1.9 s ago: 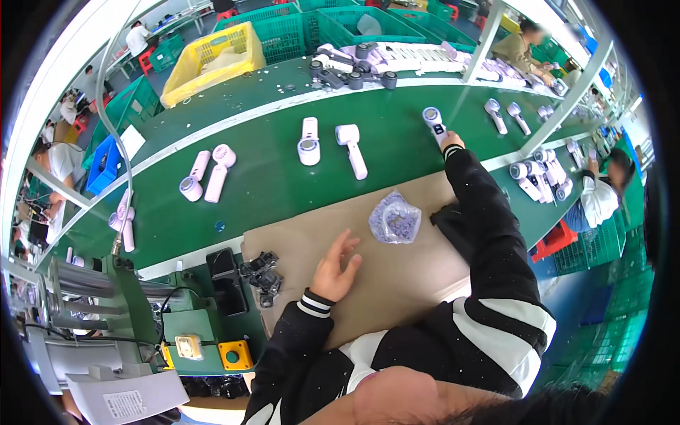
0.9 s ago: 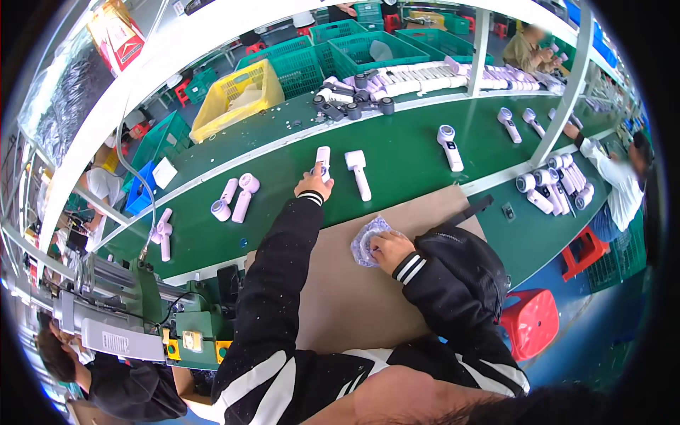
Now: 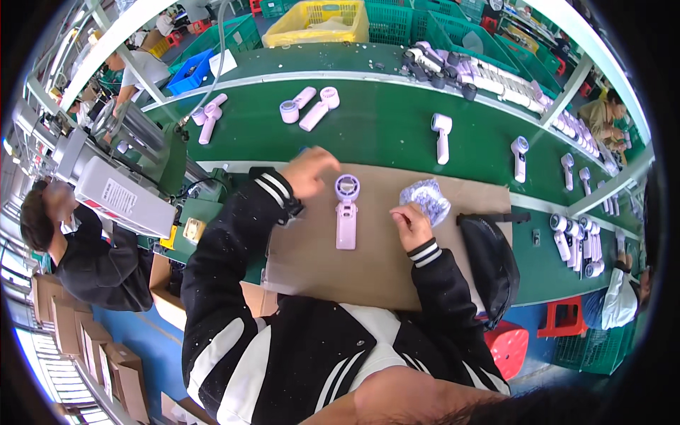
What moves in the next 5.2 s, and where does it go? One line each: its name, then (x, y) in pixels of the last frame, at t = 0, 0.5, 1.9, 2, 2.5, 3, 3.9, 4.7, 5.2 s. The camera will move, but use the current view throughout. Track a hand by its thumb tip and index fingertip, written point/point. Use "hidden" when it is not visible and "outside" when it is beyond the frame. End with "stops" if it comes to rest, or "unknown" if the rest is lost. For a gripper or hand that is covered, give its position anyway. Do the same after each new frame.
lilac handheld fan: (346, 212) (346, 212) (346, 212) (346, 212) (346, 212) (346, 212) (355, 195) (372, 179) (372, 178)
small black display cover: hidden hidden (324, 190) (318, 202) (330, 205) (334, 207) (359, 193) (373, 189) (370, 191)
left hand: (320, 179)/(334, 171) (288, 178)/(288, 167) (320, 200)/(319, 191) (318, 210)/(317, 202) (324, 212)/(324, 205) (326, 211)/(327, 208) (353, 196)/(346, 190) (367, 197)/(367, 177) (363, 199)/(365, 181)
right hand: (399, 215)/(394, 214) (423, 207)/(421, 202) (365, 211)/(361, 207) (356, 216)/(352, 214) (352, 213)/(348, 209) (350, 207)/(351, 205) (362, 208)/(363, 197) (379, 199)/(381, 182) (374, 195)/(377, 184)

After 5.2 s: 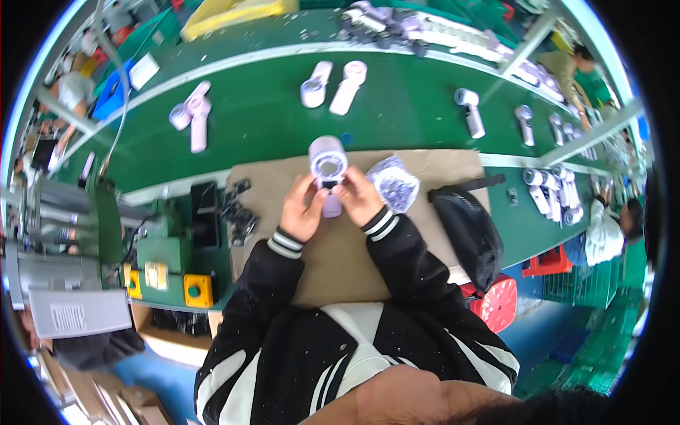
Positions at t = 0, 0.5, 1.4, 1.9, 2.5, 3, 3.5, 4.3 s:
lilac handheld fan: (329, 175) (333, 180) (335, 71) (352, 91) stops
lilac handheld fan: (316, 84) (316, 84) (316, 84) (329, 93) (321, 227) stops
small black display cover: hidden hidden hidden hidden hidden (246, 216) (294, 237) (318, 229)
left hand: (323, 195)/(321, 175) (314, 186)/(314, 173) (326, 87)/(314, 71) (319, 109)/(325, 92) (261, 209)/(273, 192) (242, 215)/(242, 202) (287, 235)/(292, 228) (315, 228)/(308, 216)
right hand: (335, 188)/(335, 175) (331, 191)/(330, 172) (381, 195)/(382, 189) (380, 185)/(382, 184) (396, 196)/(388, 190) (335, 227)/(329, 227) (326, 226)/(324, 221) (332, 224)/(335, 221)

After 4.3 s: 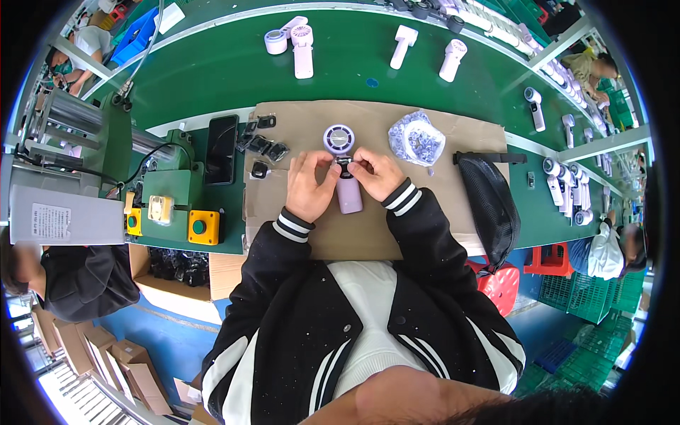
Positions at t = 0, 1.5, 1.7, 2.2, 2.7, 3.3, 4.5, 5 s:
lilac handheld fan: (344, 170) (312, 78) (279, 61) (339, 52) stops
lilac handheld fan: (283, 35) (283, 35) (283, 35) (341, 17) (337, 41) (331, 166) stops
small black display cover: (344, 167) (303, 85) (276, 57) hidden hidden (434, 52) stops
left hand: (337, 171)/(331, 157) (302, 81)/(301, 79) (288, 57)/(282, 55) (320, 42)/(313, 27) (294, 61)/(301, 42) (270, 153)/(280, 135) (322, 166)/(323, 148) (322, 169)/(313, 160)
right hand: (354, 170)/(358, 168) (406, 127)/(404, 117) (420, 150)/(416, 142) (410, 151)/(406, 143) (416, 142)/(413, 135) (382, 151)/(376, 148) (339, 161)/(340, 159) (339, 163)/(343, 157)

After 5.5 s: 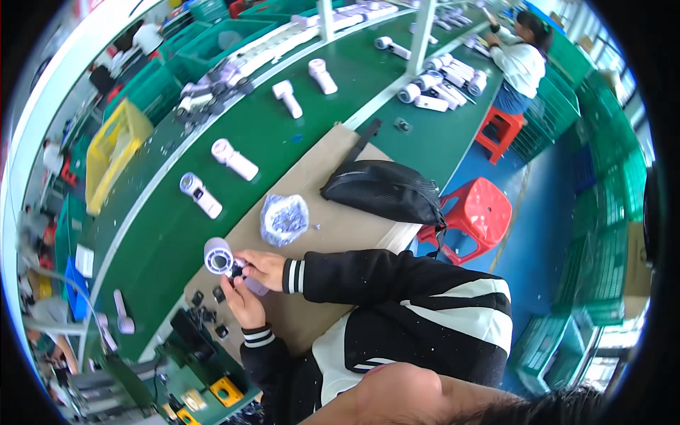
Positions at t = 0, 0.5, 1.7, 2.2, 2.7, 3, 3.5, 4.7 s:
lilac handheld fan: (234, 266) (228, 260) (197, 209) stops
lilac handheld fan: (122, 311) (122, 311) (122, 311) (128, 288) (147, 250) (252, 297) (255, 285) (250, 293)
small black display cover: (236, 270) (236, 271) (194, 208) stops
small black display cover: (225, 288) (225, 288) (225, 288) (225, 288) (225, 288) (225, 289) (224, 291) (250, 294)
left hand: (239, 280)/(229, 269) (240, 278)/(232, 268) (197, 221)/(183, 218) (135, 297)/(123, 303) (155, 270)/(142, 256) (228, 286)/(243, 267) (227, 304)/(219, 289) (247, 293)/(241, 290)
right hand: (245, 271)/(235, 257) (246, 268)/(238, 260) (327, 218)/(323, 214) (321, 215)/(319, 211) (324, 206)/(320, 205) (324, 206)/(317, 205) (272, 278)/(268, 280) (257, 285)/(261, 282)

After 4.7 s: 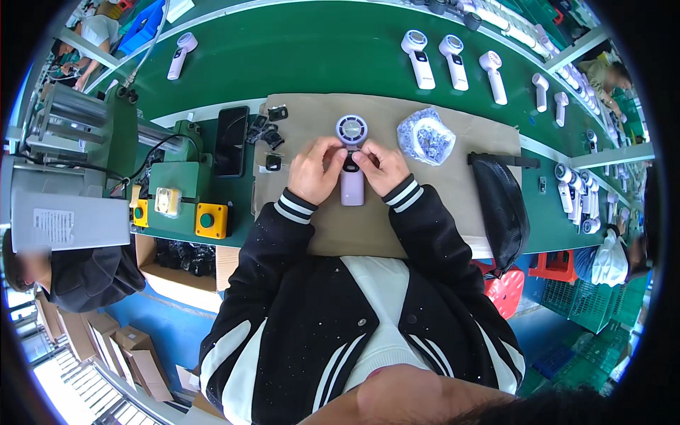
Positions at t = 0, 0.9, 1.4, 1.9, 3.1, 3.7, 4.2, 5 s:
lilac handheld fan: (352, 161) (379, 138) (380, 128) (361, 136) (465, 52) stops
small black display cover: (351, 163) (379, 145) (373, 145) (365, 146) (466, 50) stops
left hand: (345, 157)/(342, 149) (365, 157)/(364, 140) (367, 160)/(365, 142) (355, 141)/(354, 133) (373, 136)/(364, 109) (407, 139)/(417, 120) (404, 137)/(417, 121) (393, 126)/(396, 116)
right hand: (358, 160)/(364, 163) (377, 151)/(378, 136) (375, 156)/(375, 141) (365, 156)/(365, 146) (378, 106)/(382, 91) (422, 120)/(424, 112) (426, 117)/(426, 111) (433, 120)/(433, 110)

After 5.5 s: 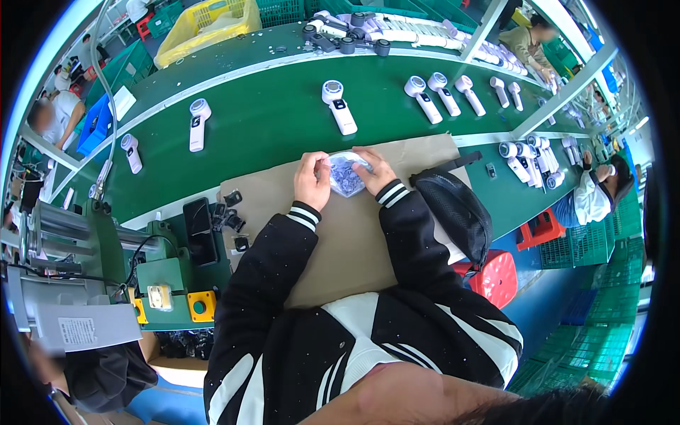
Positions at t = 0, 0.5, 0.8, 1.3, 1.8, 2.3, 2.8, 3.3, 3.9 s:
clear bag of purple buttons: (344, 174) (345, 175) (346, 182) (351, 178) (344, 172) (337, 175) (338, 172) (335, 178) (332, 184)
left hand: (325, 166)/(325, 160) (333, 167)/(330, 157) (325, 171)/(320, 157) (325, 182)/(320, 169) (322, 173)/(322, 158) (314, 173)/(313, 162) (318, 167)/(315, 157) (316, 175)/(311, 167) (317, 164)/(318, 157)
right hand: (356, 165)/(354, 154) (355, 163)/(353, 154) (363, 174)/(362, 161) (368, 162)/(367, 146) (363, 161)/(361, 150) (358, 167)/(354, 158) (360, 164)/(356, 158) (350, 173)/(353, 166) (340, 160)/(340, 157)

